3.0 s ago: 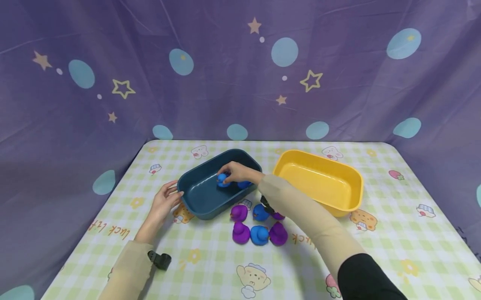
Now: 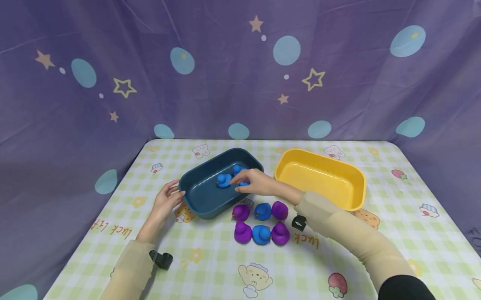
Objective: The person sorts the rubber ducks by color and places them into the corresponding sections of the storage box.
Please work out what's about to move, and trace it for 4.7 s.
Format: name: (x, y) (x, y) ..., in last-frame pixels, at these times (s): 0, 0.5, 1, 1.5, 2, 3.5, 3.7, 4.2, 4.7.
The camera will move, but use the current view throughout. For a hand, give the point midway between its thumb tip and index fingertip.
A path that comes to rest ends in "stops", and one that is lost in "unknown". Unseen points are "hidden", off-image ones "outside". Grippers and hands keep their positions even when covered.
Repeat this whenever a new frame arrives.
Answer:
right hand: (227, 187) (235, 193) (244, 199) (248, 206) (252, 211) (252, 212) (253, 211) (252, 210) (250, 207)

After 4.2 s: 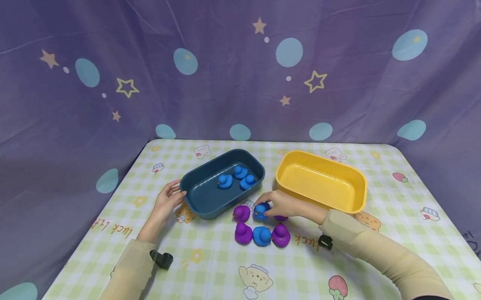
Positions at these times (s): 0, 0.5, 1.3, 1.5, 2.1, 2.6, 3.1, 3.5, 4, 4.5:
blue rubber duck: (262, 211) (260, 207) (251, 199) (248, 197) (242, 192) (237, 185) (234, 184) (232, 185) (232, 187) (231, 189)
right hand: (253, 211) (251, 208) (243, 197) (240, 195) (234, 190) (230, 184) (226, 183) (225, 184) (224, 186) (224, 188)

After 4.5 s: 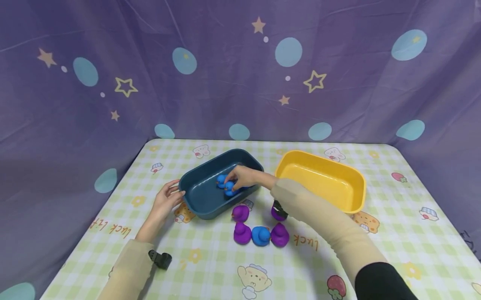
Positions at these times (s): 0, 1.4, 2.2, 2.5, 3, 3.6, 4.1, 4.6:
right hand: (223, 188) (223, 189) (225, 184) (228, 186) (235, 192) (240, 206) (245, 220) (252, 231)

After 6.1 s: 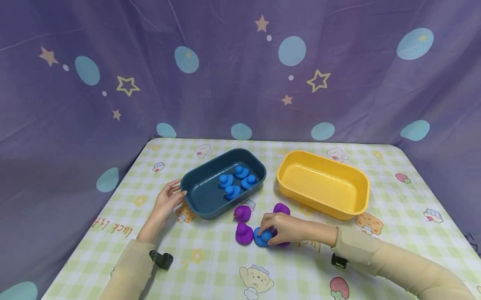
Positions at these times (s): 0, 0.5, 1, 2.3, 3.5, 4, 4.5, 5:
blue rubber duck: (263, 237) (263, 235) (263, 230) (243, 208) (221, 194) (217, 192) stops
right hand: (258, 240) (257, 237) (257, 231) (237, 211) (216, 195) (211, 193) stops

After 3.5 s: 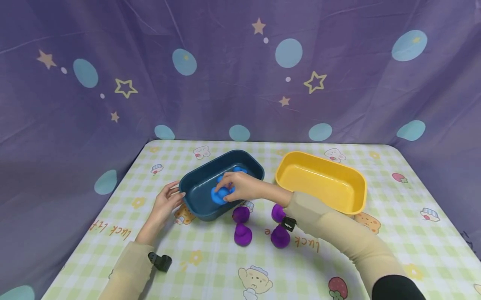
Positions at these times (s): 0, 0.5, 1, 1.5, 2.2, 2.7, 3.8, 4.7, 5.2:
left hand: (177, 186) (177, 186) (177, 187) (177, 187) (177, 187) (177, 187) (176, 186) (182, 180) (210, 190)
right hand: (214, 196) (210, 194) (206, 193) (206, 194) (206, 195) (204, 198) (204, 194) (232, 186) (268, 179)

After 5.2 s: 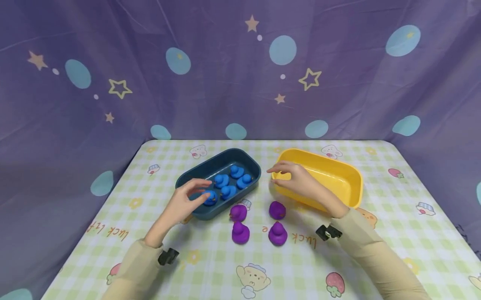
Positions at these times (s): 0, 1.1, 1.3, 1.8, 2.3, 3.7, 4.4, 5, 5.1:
purple rubber duck: (240, 233) (240, 233) (240, 233) (240, 233) (241, 233) (242, 226) (252, 206) (266, 189) (268, 186)
left hand: (205, 189) (232, 220) (232, 222) (234, 226) (235, 227) (239, 222) (247, 203) (262, 185) (264, 182)
right hand: (264, 177) (327, 178) (334, 179) (348, 182) (355, 181) (355, 187) stops

